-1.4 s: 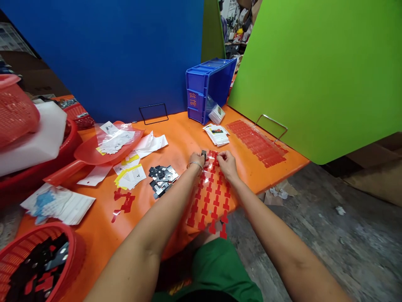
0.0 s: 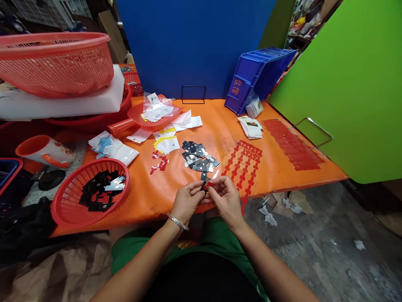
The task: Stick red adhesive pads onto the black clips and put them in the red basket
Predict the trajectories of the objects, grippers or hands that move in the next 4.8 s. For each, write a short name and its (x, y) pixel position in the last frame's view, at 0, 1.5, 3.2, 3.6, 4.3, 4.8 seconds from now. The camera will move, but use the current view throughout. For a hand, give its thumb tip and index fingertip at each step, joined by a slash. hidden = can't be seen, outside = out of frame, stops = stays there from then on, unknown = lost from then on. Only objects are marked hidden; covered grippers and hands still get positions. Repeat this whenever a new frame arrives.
black clip: (203, 175) (203, 175) (203, 175) (203, 175) (191, 173) (191, 183)
right hand: (209, 186)/(213, 184) (212, 181)/(216, 185) (223, 175)/(221, 177) (221, 166)/(218, 168) (197, 179)/(195, 181) (202, 181)/(195, 173)

